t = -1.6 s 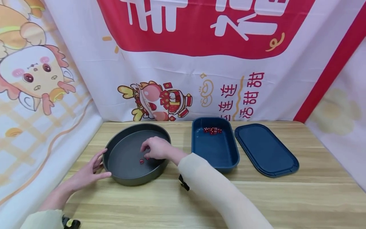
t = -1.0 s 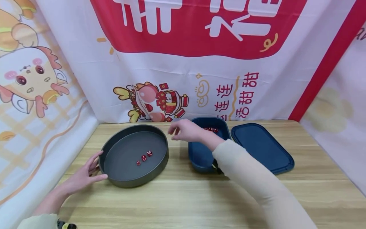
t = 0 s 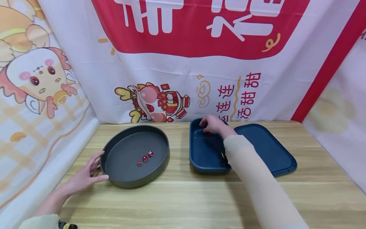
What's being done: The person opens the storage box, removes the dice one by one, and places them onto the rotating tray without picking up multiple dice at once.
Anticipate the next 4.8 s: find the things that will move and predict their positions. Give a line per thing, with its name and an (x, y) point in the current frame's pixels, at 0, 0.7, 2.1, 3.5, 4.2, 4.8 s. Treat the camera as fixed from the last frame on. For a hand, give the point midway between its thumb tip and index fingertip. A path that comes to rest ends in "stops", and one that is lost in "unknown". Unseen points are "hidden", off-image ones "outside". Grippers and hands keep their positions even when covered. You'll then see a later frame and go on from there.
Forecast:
red die with white pips: hidden (203, 131) (183, 128) (149, 146) stops
right hand: (198, 128) (199, 131) (179, 128) (146, 146) (148, 143) (176, 130)

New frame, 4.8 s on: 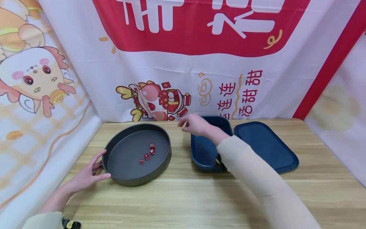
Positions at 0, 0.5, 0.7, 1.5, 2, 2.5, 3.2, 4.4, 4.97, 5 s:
red die with white pips: hidden hidden hidden (206, 129) (204, 131) (204, 130) (192, 123) (146, 146) (144, 152) (144, 152)
right hand: (177, 128) (202, 124) (204, 125) (204, 129) (202, 130) (201, 130) (188, 124) (143, 146) (140, 150) (140, 150)

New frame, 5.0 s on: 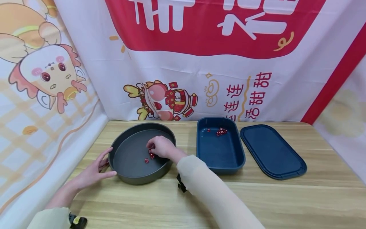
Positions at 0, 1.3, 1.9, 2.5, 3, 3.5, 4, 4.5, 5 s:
small red die: (209, 130) (209, 130) (209, 130) (208, 131) (208, 131) (207, 131) (201, 124) (183, 132) (161, 148)
right hand: (146, 149) (198, 129) (204, 126) (204, 127) (204, 130) (204, 130) (198, 125) (179, 132) (159, 148)

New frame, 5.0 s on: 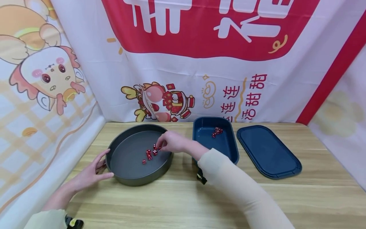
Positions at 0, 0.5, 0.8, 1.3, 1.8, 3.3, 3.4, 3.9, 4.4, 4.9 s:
small red die: (158, 149) (153, 157) stops
red die with white pips: (214, 135) (214, 135) (214, 135) (214, 135) hidden (212, 137) (212, 137) (210, 135) (198, 133) (178, 137)
right hand: (156, 148) (151, 158) (151, 159) (159, 147) (192, 130) (208, 137) (208, 138) (206, 136) (193, 134) (173, 139)

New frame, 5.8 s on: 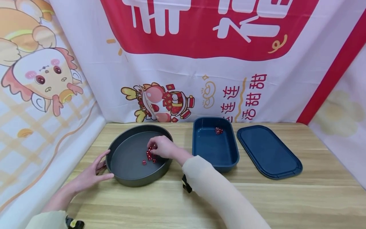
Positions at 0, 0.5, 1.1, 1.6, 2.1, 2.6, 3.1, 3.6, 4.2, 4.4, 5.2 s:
red die with white pips: (150, 149) (141, 157) stops
red die with white pips: hidden hidden hidden hidden hidden (218, 132) (217, 133) (215, 133) (212, 136) (212, 137) (202, 132)
right hand: (147, 149) (138, 157) (148, 148) (177, 139) (202, 136) (210, 133) (211, 131) (210, 133) (208, 137) (207, 138) (197, 133)

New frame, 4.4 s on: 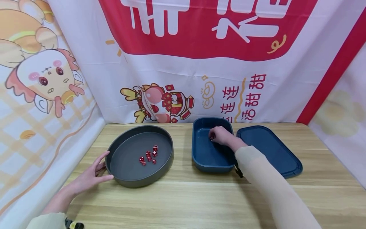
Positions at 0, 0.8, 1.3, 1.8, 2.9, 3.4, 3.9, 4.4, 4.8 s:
red die with white pips: (212, 137) (202, 133) (174, 136) (147, 151) (137, 167) stops
right hand: (207, 139) (197, 133) (170, 138) (143, 151) (139, 160) (165, 145) (196, 133) (207, 130) (209, 130)

